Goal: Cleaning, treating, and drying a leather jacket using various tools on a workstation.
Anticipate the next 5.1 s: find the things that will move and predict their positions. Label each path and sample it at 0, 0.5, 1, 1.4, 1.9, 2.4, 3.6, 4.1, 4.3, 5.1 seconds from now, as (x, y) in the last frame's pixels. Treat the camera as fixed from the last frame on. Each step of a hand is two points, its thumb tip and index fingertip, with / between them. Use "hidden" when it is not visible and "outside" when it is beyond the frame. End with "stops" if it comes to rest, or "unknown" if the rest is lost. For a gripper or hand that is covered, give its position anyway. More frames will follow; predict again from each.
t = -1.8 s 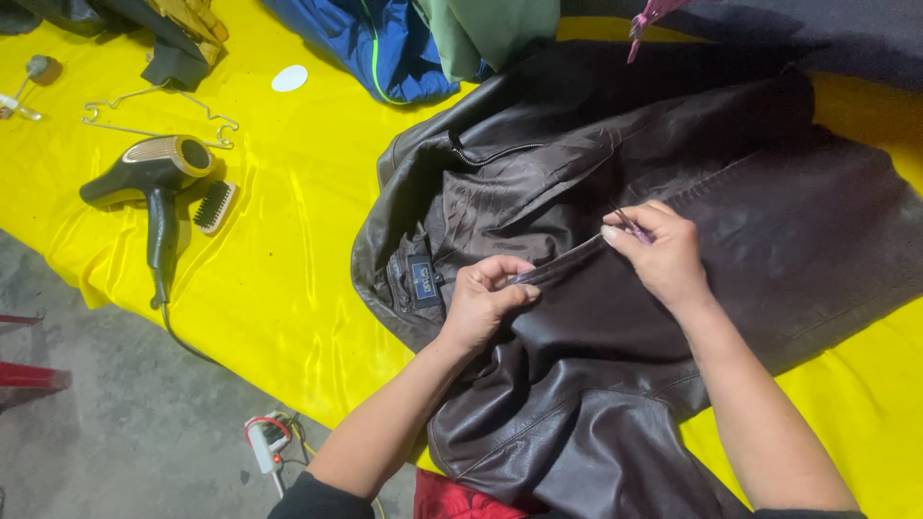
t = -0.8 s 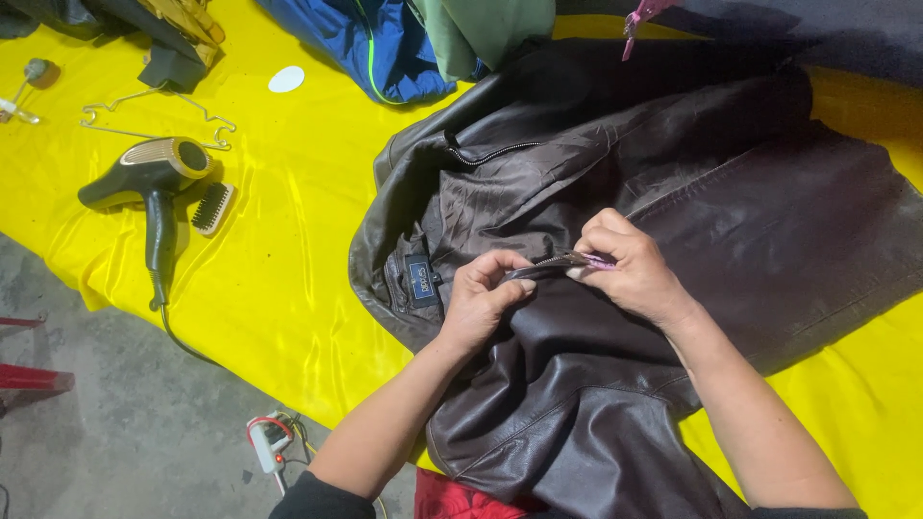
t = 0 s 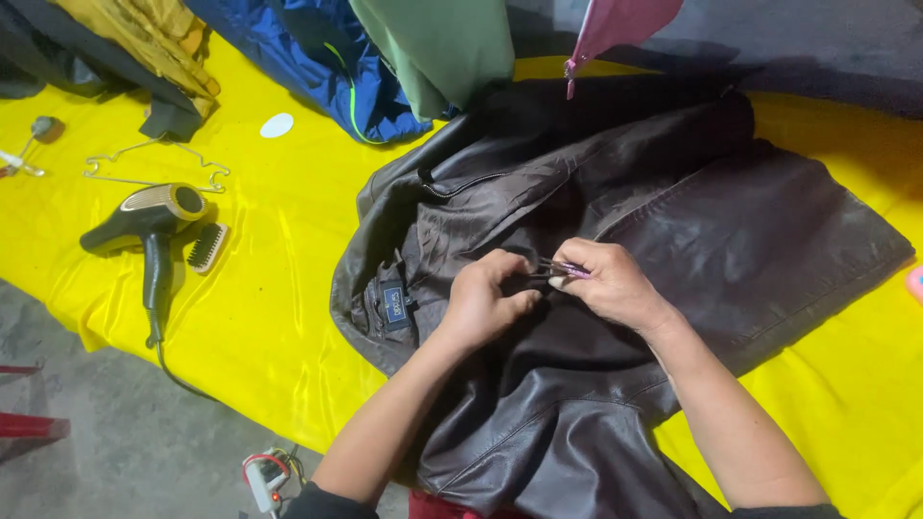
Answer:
pink thread snips: (567, 268) (563, 265) (556, 271) (554, 273) (560, 267) (615, 240) (583, 262) (605, 252) (604, 247) (595, 248)
left hand: (538, 296)/(529, 273) (536, 291)/(534, 276) (527, 285)/(524, 270) (528, 286)/(523, 269) (528, 287)/(523, 270) (533, 295)/(529, 273) (528, 294)/(535, 273) (547, 301)/(535, 276) (573, 288)/(557, 270) (562, 278)/(564, 266)
right hand: (553, 284)/(560, 278) (555, 281)/(555, 273) (538, 286)/(532, 261) (534, 281)/(531, 264) (542, 274)/(539, 254) (592, 236)/(593, 234) (567, 278)/(569, 262) (583, 268)/(586, 261) (583, 264)/(586, 257) (581, 261)/(580, 253)

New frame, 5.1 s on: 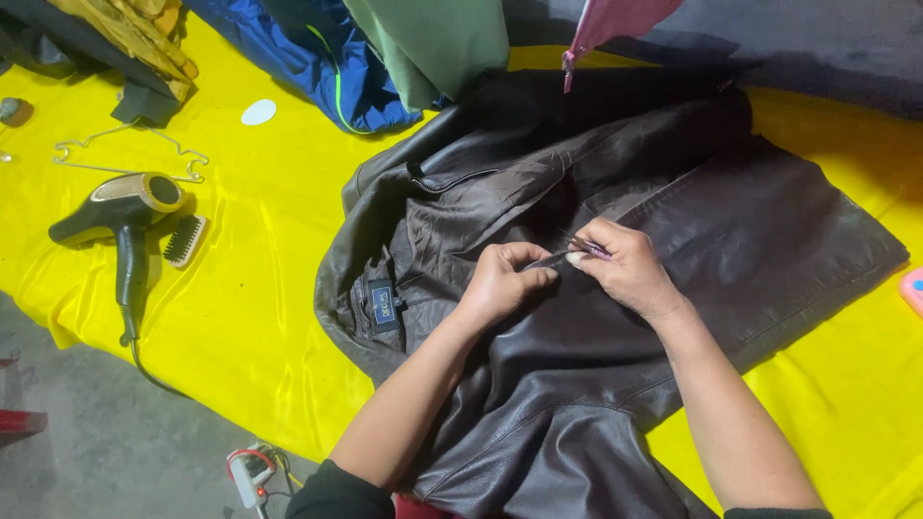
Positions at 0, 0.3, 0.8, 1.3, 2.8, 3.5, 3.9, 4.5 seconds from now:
pink thread snips: (588, 248) (584, 247) (579, 255) (596, 247) (617, 244) (607, 243) (596, 254) (606, 241)
left hand: (555, 279)/(557, 266) (549, 268)/(552, 258) (546, 264)/(547, 247) (550, 267)/(550, 248) (575, 278)/(570, 249) (566, 261)/(566, 251) (558, 260)/(557, 243) (561, 265)/(560, 246)
right hand: (574, 261)/(573, 254) (560, 266)/(563, 226) (555, 264)/(553, 241) (558, 253)/(563, 222) (599, 257)/(597, 253) (579, 254)/(576, 225) (563, 263)/(562, 237) (576, 246)/(574, 226)

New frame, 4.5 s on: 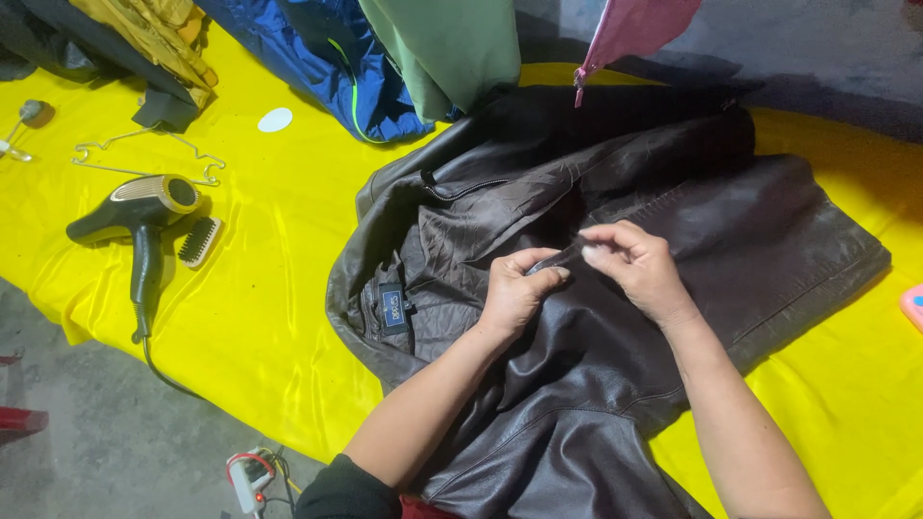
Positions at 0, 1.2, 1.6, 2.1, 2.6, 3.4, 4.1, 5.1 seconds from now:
dark brown leather jacket: (577, 298) (572, 304) (577, 307) (570, 307) (570, 303) (568, 299) (567, 306) (557, 306)
pink thread snips: (611, 251) (725, 216) (734, 227) (714, 208) (707, 213) (744, 276) (782, 339) (885, 384)
left hand: (567, 274)/(566, 255) (575, 298)/(574, 280) (510, 360)/(504, 298) (453, 416)/(472, 343) (455, 379)/(446, 355) (539, 379)/(534, 291) (540, 379)/(533, 288) (513, 330)/(521, 294)
right hand: (582, 255)/(580, 236) (702, 211)/(706, 193) (721, 211)/(718, 197) (700, 202)/(699, 188) (697, 204)/(693, 192) (671, 201)/(678, 197) (771, 284)/(769, 281) (823, 396)/(881, 354)

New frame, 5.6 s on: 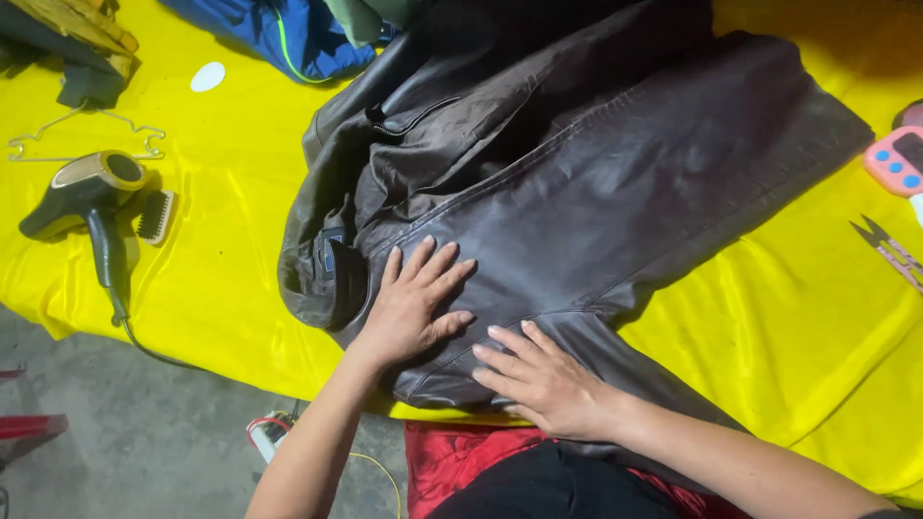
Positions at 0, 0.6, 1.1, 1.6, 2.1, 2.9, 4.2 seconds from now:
round brush with wooden handle: hidden hidden hidden outside (663, 312) (756, 216) (620, 162)
left hand: (468, 315)/(469, 262) (470, 304)/(450, 234) (472, 298)/(452, 231) (473, 308)/(459, 241) (598, 437)/(611, 334) stops
right hand: (510, 408)/(479, 373) (535, 281)/(523, 243) outside outside (638, 311)/(591, 287) (733, 206)/(695, 174) (605, 163)/(562, 147)

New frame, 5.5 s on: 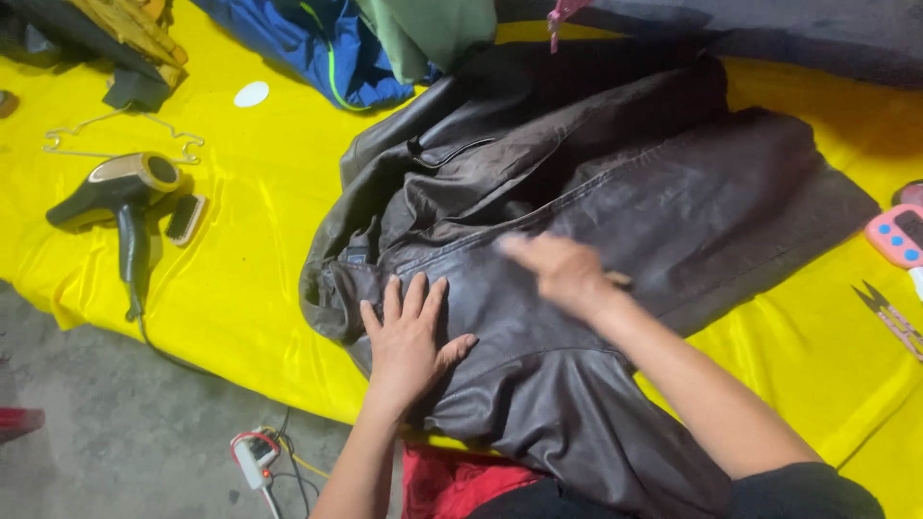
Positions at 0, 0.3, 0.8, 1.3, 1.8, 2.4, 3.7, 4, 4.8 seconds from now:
round brush with wooden handle: (562, 261) (566, 276) (551, 258) (507, 264) (485, 257) (473, 336) (793, 298) (731, 305) (740, 178)
left hand: (473, 339)/(442, 281) (415, 315)/(400, 268) (396, 332)/(375, 303) (359, 327)/(322, 292) (347, 319)/(353, 322) (373, 310)/(347, 317) (492, 368)/(448, 292) stops
right hand: (541, 261)/(501, 245) (543, 268)/(519, 250) (536, 250)/(513, 232) (479, 270)/(444, 258) (450, 259)/(420, 245) (421, 351)/(401, 335) (760, 265)/(756, 244) (684, 256)/(691, 272) (716, 156)/(698, 139)

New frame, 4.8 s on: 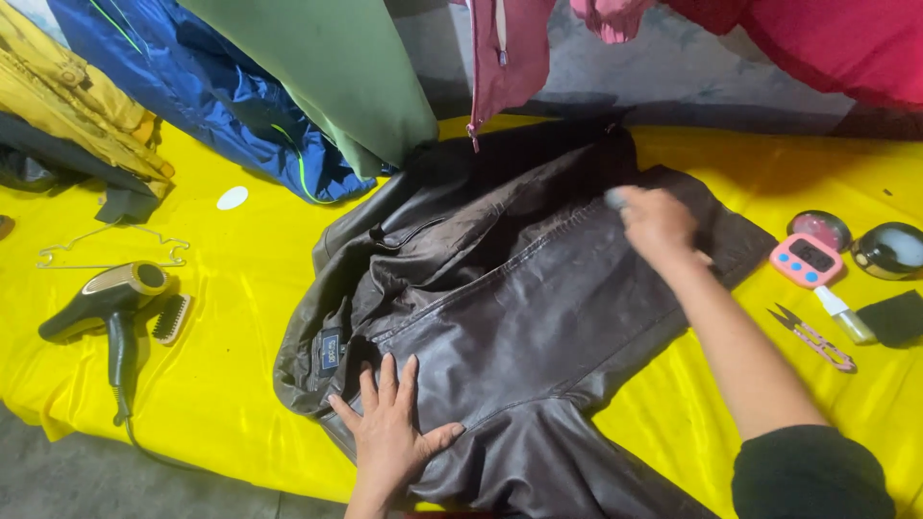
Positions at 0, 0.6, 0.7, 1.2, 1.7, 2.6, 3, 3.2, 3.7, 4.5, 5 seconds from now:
round brush with wooden handle: (656, 226) (730, 256) (766, 254) outside (776, 280) (537, 320) (552, 302) (636, 268) (714, 332) (726, 249) (709, 218)
right hand: (632, 210)/(616, 197) (700, 238)/(684, 227) (741, 229)/(728, 210) (901, 240)/(908, 243) unknown

